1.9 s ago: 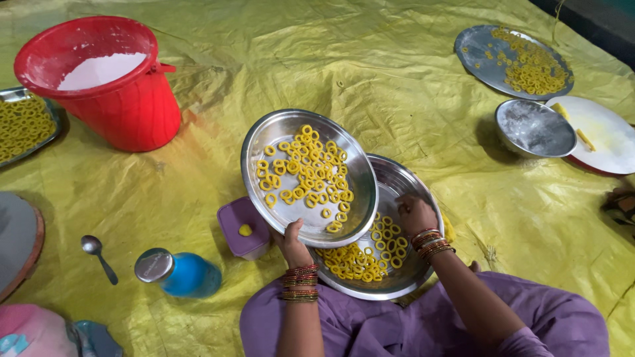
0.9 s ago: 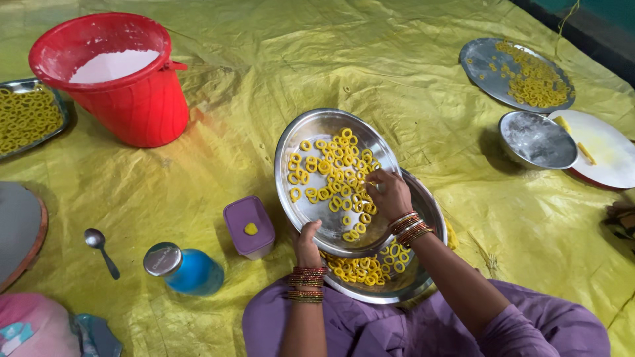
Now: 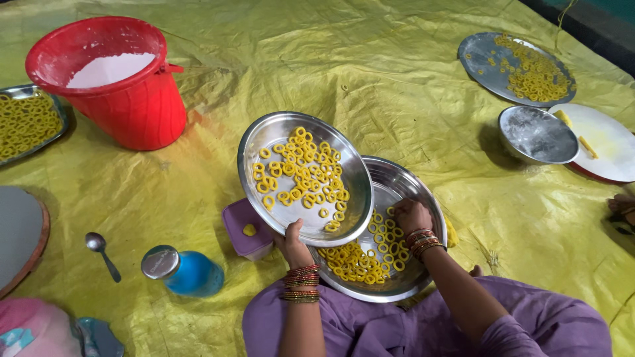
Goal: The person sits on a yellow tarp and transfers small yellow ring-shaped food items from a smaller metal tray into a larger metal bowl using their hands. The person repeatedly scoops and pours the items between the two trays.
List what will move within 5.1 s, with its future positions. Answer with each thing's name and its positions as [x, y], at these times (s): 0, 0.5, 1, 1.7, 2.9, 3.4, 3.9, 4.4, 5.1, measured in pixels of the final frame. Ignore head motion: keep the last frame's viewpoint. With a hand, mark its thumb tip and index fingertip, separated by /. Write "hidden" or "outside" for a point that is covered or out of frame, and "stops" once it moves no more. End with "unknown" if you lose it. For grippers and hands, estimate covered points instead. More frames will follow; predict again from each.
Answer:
smaller round steel tray: [306, 178] [308, 178] [318, 178] [325, 181] [298, 179] [317, 179] [326, 182] [295, 178] [292, 176]
yellow dough ring: hidden hidden hidden hidden hidden hidden [351, 203] [379, 192] [373, 196]
left hand: [297, 222]/[276, 210] [297, 221]/[281, 210] [302, 222]/[286, 209] [307, 223]/[293, 210] [291, 222]/[268, 211] [302, 222]/[283, 210] [308, 225]/[295, 213] [293, 223]/[267, 215] [288, 223]/[275, 214]
right hand: [398, 209]/[395, 207] [394, 209]/[387, 203] [364, 202]/[360, 190] [351, 198]/[348, 190] [387, 201]/[385, 198] [354, 217]/[350, 210] [352, 207]/[352, 200] [385, 191]/[388, 187] [382, 194]/[377, 192]

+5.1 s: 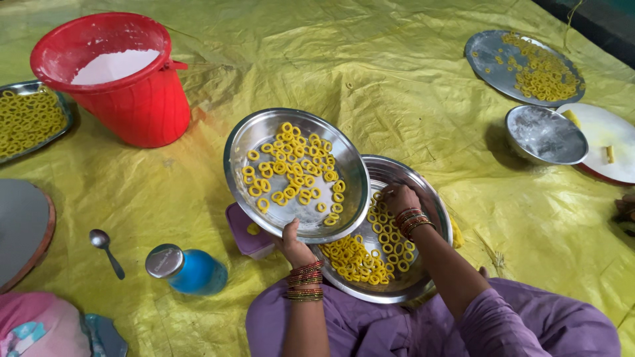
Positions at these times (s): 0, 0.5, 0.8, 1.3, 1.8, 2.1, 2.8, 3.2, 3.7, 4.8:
smaller round steel tray: [297, 176] [307, 176] [322, 176] [309, 176] [294, 176] [300, 175] [327, 176] [297, 176] [284, 177] [294, 177]
yellow dough ring: hidden hidden hidden [374, 166] [375, 186] hidden hidden hidden hidden hidden
yellow dough ring: hidden hidden hidden hidden hidden hidden [339, 199] [383, 168] [373, 178] hidden
left hand: [293, 222]/[280, 214] [299, 222]/[284, 212] [306, 223]/[295, 213] [302, 221]/[275, 212] [294, 221]/[269, 209] [296, 220]/[270, 209] [308, 222]/[296, 210] [299, 224]/[267, 214] [288, 225]/[278, 220] [291, 223]/[281, 215]
right hand: [387, 195]/[383, 192] [394, 175]/[392, 169] [342, 185]/[339, 173] [377, 168]/[380, 166] [383, 187]/[382, 186] [386, 180]/[385, 179] [341, 197]/[342, 192] [388, 168]/[387, 166] [377, 176]/[381, 173] [381, 186]/[376, 177]

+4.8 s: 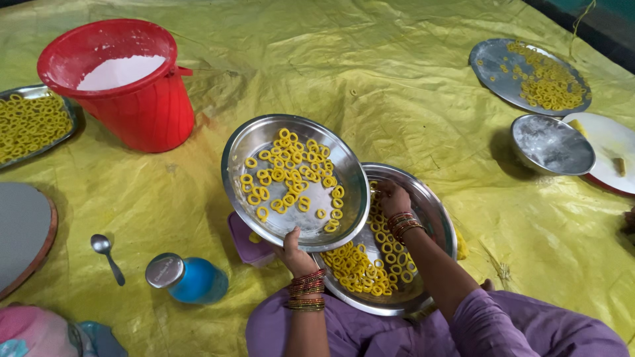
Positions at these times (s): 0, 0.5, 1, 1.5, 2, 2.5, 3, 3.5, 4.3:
smaller round steel tray: [296, 183] [297, 182] [314, 180] [346, 185] [310, 177] [303, 178] [308, 179] [311, 180] [338, 181]
yellow dough ring: hidden hidden hidden hidden [411, 206] [426, 245] hidden hidden hidden
left hand: [293, 230]/[283, 221] [294, 232]/[279, 222] [302, 230]/[290, 219] [320, 233]/[326, 230] [303, 228]/[299, 222] [295, 228]/[291, 219] [297, 228]/[294, 219] [299, 228]/[295, 218] [314, 228]/[315, 222]
right hand: [384, 193]/[379, 183] [384, 198]/[379, 186] [393, 175]/[389, 162] [348, 210]/[352, 202] [418, 207]/[419, 204] [431, 244]/[429, 241] [415, 238]/[412, 234] [422, 235]/[420, 231] [439, 224]/[434, 211]

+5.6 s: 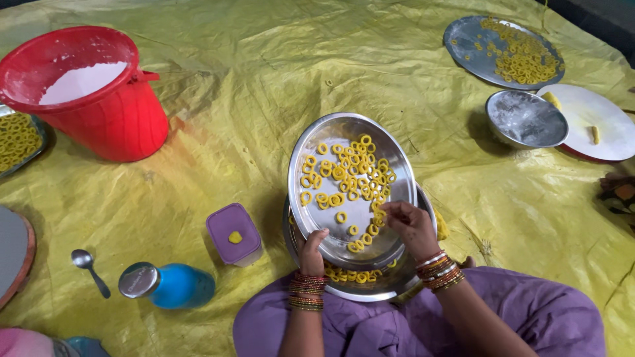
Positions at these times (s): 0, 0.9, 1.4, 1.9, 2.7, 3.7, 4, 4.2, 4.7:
smaller round steel tray: [352, 190] [315, 183] [314, 182] [361, 196] [390, 209] [304, 179] [311, 180] [312, 180] [339, 184]
yellow dough ring: [378, 208] [411, 239] hidden hidden hidden hidden hidden hidden hidden
left hand: [321, 233]/[319, 224] [297, 228]/[299, 224] [296, 228]/[297, 222] [337, 239]/[340, 237] [347, 250]/[353, 249] [297, 229]/[291, 223] [302, 229]/[288, 221] [301, 229]/[290, 220] [316, 232]/[302, 223]
right hand: [389, 220]/[384, 209] [417, 234]/[414, 235] [411, 231]/[405, 228] [418, 206]/[415, 194] [415, 201]/[416, 191] [409, 239]/[406, 240] [406, 240]/[404, 240] [410, 241]/[404, 242] [421, 205]/[421, 202]

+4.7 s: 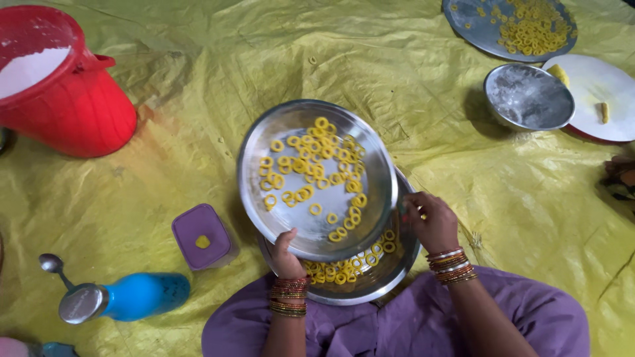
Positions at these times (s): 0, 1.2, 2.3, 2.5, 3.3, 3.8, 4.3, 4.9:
smaller round steel tray: [317, 179] [314, 184] [327, 183] [350, 193] [364, 207] [293, 177] [291, 173] [344, 188]
yellow dough ring: hidden hidden hidden hidden [411, 187] [399, 240] hidden hidden
left hand: [291, 235]/[277, 224] [284, 233]/[276, 223] [290, 232]/[284, 221] [302, 235]/[310, 235] [313, 241]/[320, 239] [274, 229]/[274, 221] [272, 230]/[267, 218] [300, 235]/[305, 233]
right hand: [407, 206]/[408, 201] [421, 223]/[419, 219] [423, 197]/[422, 190] [424, 194]/[423, 178] [415, 190]/[420, 186] [406, 232]/[402, 231] [399, 231]/[394, 230] [417, 197]/[417, 174]

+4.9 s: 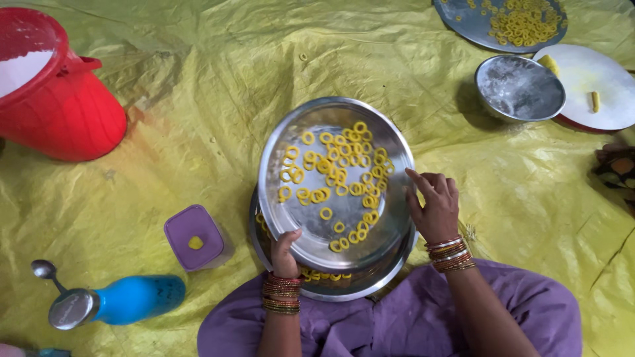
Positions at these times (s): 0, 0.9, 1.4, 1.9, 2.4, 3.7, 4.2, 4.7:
smaller round steel tray: [336, 184] [364, 205] [369, 212] [316, 179] [277, 172] [327, 185] [273, 175] [283, 174]
yellow dough ring: hidden hidden [419, 176] [405, 197] [385, 217] hidden hidden hidden
yellow dough ring: hidden hidden hidden hidden hidden [414, 183] [382, 212] hidden
left hand: [293, 232]/[299, 230] [311, 244]/[318, 242] [313, 248]/[320, 246] [281, 229]/[283, 224] [262, 228]/[261, 221] [290, 230]/[295, 226] [260, 232]/[260, 225] [268, 232]/[259, 221]
right hand: [409, 192]/[408, 170] [415, 189]/[414, 169] [419, 182]/[424, 168] [412, 194]/[410, 190] [392, 217]/[389, 217] [415, 183]/[421, 178] [386, 211]/[384, 206] [391, 212]/[385, 200]

